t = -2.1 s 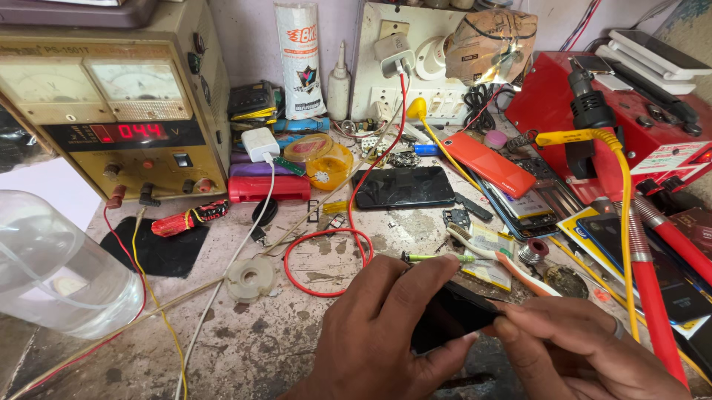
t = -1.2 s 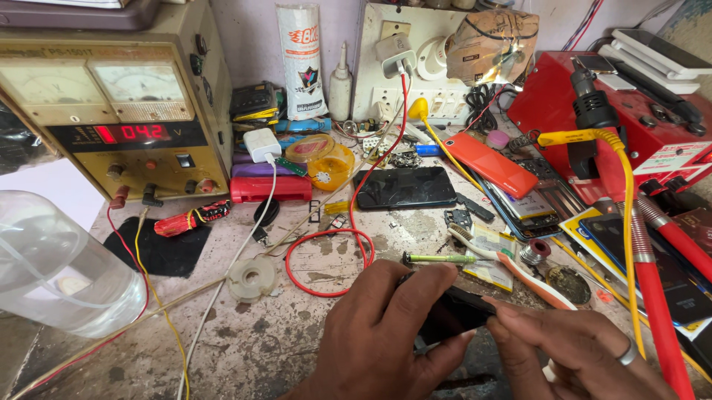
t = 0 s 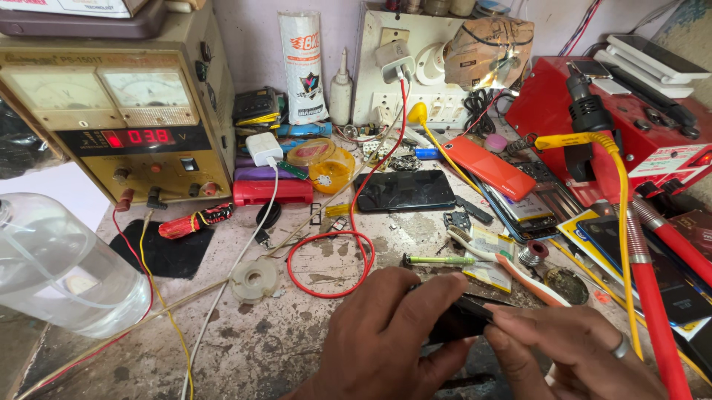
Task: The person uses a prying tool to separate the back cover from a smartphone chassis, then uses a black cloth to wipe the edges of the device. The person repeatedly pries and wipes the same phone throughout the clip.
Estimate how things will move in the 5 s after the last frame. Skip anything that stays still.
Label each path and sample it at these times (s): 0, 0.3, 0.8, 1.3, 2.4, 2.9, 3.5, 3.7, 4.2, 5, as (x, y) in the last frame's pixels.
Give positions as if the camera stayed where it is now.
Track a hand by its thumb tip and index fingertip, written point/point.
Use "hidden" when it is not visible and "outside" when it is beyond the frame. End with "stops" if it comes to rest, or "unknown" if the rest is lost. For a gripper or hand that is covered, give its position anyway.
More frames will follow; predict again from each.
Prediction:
left hand: (462, 345)/(453, 278) (463, 344)/(427, 267) (460, 344)/(435, 275) (459, 338)/(440, 270) (452, 332)/(454, 253) (455, 340)/(453, 255) (462, 339)/(461, 256) (459, 337)/(460, 257) (455, 334)/(455, 254) (452, 337)/(454, 263)
right hand: (497, 327)/(507, 312) (501, 334)/(510, 316) (496, 343)/(502, 302) (492, 329)/(498, 305) (488, 315)/(494, 293) (495, 316)/(502, 300) (506, 329)/(526, 311) (502, 324)/(518, 308) (497, 313)/(513, 300) (488, 313)/(502, 300)

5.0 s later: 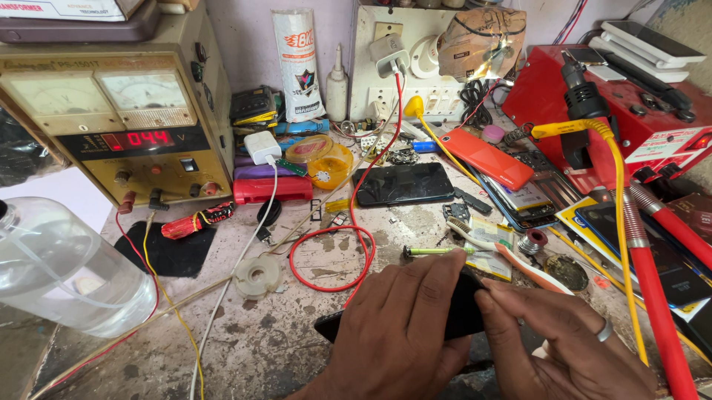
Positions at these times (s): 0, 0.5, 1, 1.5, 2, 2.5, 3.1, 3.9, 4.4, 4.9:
black smartphone with exposed back: (456, 310) (454, 310) (454, 310) (455, 308) (455, 310) (449, 303) (418, 288) (424, 287) stops
small thin metal prying blade: hidden hidden hidden (483, 278) (491, 285) (499, 291) (466, 287) (474, 269) (475, 266) (482, 270)
left hand: (453, 324)/(452, 250) (453, 325)/(449, 251) (454, 324)/(448, 247) (462, 330)/(448, 251) (459, 322)/(445, 259) (468, 335)/(440, 245) (467, 314)/(415, 238) (463, 309)/(411, 243) (466, 303)/(416, 246) (437, 290)/(430, 250)
right hand: (487, 299)/(500, 286) (483, 293)/(500, 285) (482, 288)/(492, 278) (490, 290)/(503, 274) (486, 293)/(493, 281) (521, 285)/(531, 278) (488, 286)/(497, 272) (471, 291)/(486, 274) (475, 282)/(488, 272) (483, 284)/(493, 274)

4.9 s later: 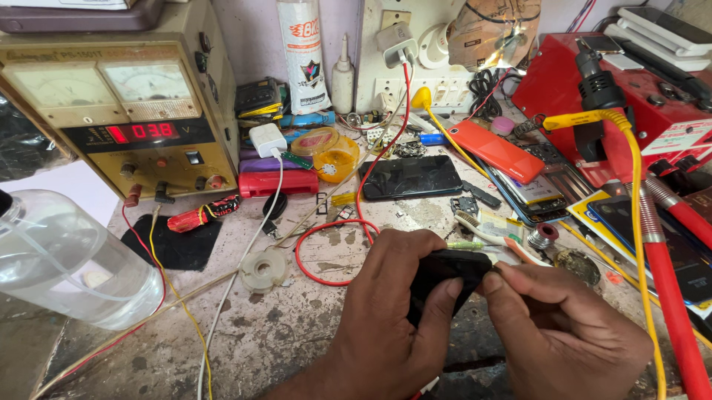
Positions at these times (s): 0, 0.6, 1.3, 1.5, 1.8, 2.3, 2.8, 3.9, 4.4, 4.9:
black smartphone with exposed back: (437, 280) (440, 283) (444, 285) (445, 286) (446, 286) (446, 287) (446, 287) (429, 297) (428, 307) (426, 285)
small thin metal prying blade: (493, 267) (486, 274) (480, 289) (479, 290) (477, 291) (477, 292) (474, 294) (478, 284) (483, 253) (477, 261)
left hand: (448, 287)/(441, 246) (452, 283)/(442, 245) (454, 281)/(444, 245) (452, 279)/(444, 246) (453, 279)/(445, 247) (454, 279)/(445, 248) (453, 278)/(445, 250) (431, 247)/(416, 221) (454, 274)/(419, 227) (469, 289)/(417, 231)
right hand: (494, 281)/(505, 270) (490, 287)/(499, 276) (483, 300)/(496, 293) (483, 303)/(494, 298) (481, 304)/(490, 297) (478, 306)/(489, 295) (476, 310)/(485, 300) (482, 296)/(492, 288) (486, 270)/(497, 250) (485, 275)/(498, 259)

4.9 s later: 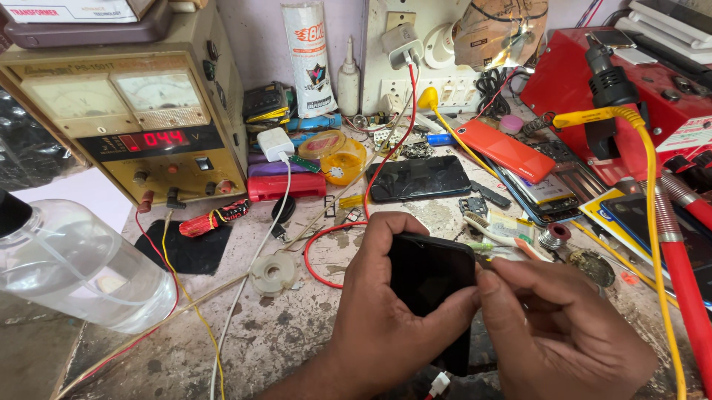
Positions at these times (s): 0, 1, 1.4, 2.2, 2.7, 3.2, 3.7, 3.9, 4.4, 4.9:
black smartphone with exposed back: (433, 289) (429, 284) (432, 286) (419, 291) (408, 283) (373, 255) (371, 253) (371, 253) (378, 258) (420, 281)
small thin metal prying blade: (484, 264) (479, 264) (483, 270) (470, 294) (454, 294) hidden hidden hidden (422, 272) hidden
left hand: (476, 294)/(422, 235) (470, 287)/(416, 233) (470, 296)/(420, 237) (450, 296)/(421, 255) (432, 297)/(409, 253) (395, 259)/(371, 230) (397, 256)/(368, 232) (395, 254)/(369, 231) (393, 252)/(369, 232) (458, 286)/(409, 231)
right hand: (492, 278)/(506, 263) (480, 285)/(497, 274) (494, 285)/(508, 269) (482, 311)/(495, 298) (461, 306)/(476, 288) (410, 280)/(424, 268) (407, 278)/(422, 273) (410, 281)/(428, 275) (428, 285)/(443, 268) (494, 293)/(503, 276)

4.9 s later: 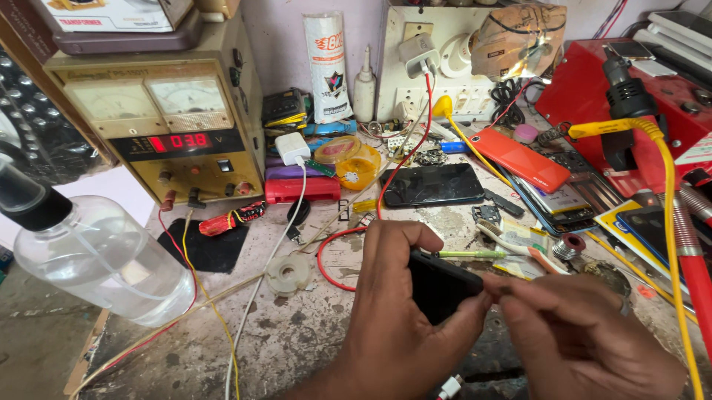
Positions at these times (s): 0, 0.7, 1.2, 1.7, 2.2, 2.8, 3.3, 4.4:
black smartphone with exposed back: (441, 287) (444, 288) (451, 290) (456, 293) (447, 297) (431, 290) (431, 289) (455, 291)
small thin metal prying blade: hidden hidden hidden (504, 300) (490, 307) hidden hidden (504, 303)
left hand: (477, 292)/(431, 237) (477, 302)/(430, 240) (481, 301)/(436, 240) (485, 309)/(446, 244) (458, 322)/(441, 259) (439, 313)/(435, 262) (445, 310)/(433, 258) (481, 317)/(435, 238)
right hand: (513, 302)/(522, 285) (493, 306)/(506, 289) (496, 307)/(509, 292) (515, 318)/(525, 297) (504, 323)/(510, 307) (478, 325)/(488, 301) (481, 323)/(484, 298) (515, 307)/(525, 288)

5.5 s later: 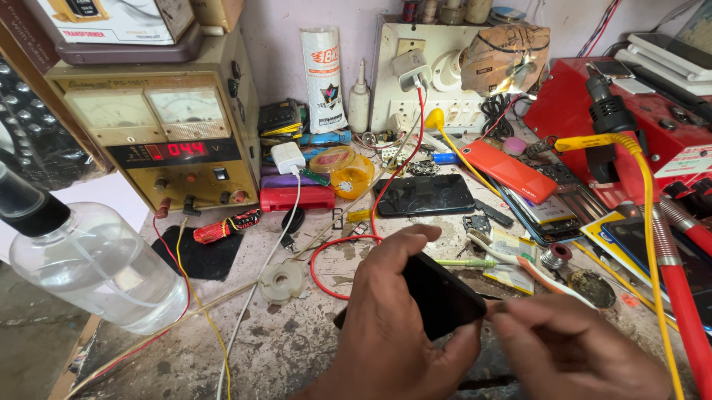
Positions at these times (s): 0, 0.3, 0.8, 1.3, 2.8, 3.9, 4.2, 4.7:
black smartphone with exposed back: (436, 298) (423, 280) (417, 274) (441, 288) (452, 325) (451, 316) (464, 279) (459, 253)
small thin metal prying blade: (489, 310) (485, 302) (478, 290) hidden hidden hidden hidden hidden
left hand: (470, 321)/(414, 238) (484, 303)/(380, 211) (481, 302)/(376, 208) (443, 270)/(452, 248) (410, 288)/(403, 252) (417, 292)/(424, 270) (435, 285)/(446, 249) (440, 288)/(449, 236)
right hand: (503, 318)/(513, 301) (498, 295)/(500, 275) (511, 290)/(505, 256) (521, 251)/(506, 224) (452, 381)/(468, 341) (482, 364)/(494, 325) (473, 291)/(480, 267) (464, 269)/(486, 261)

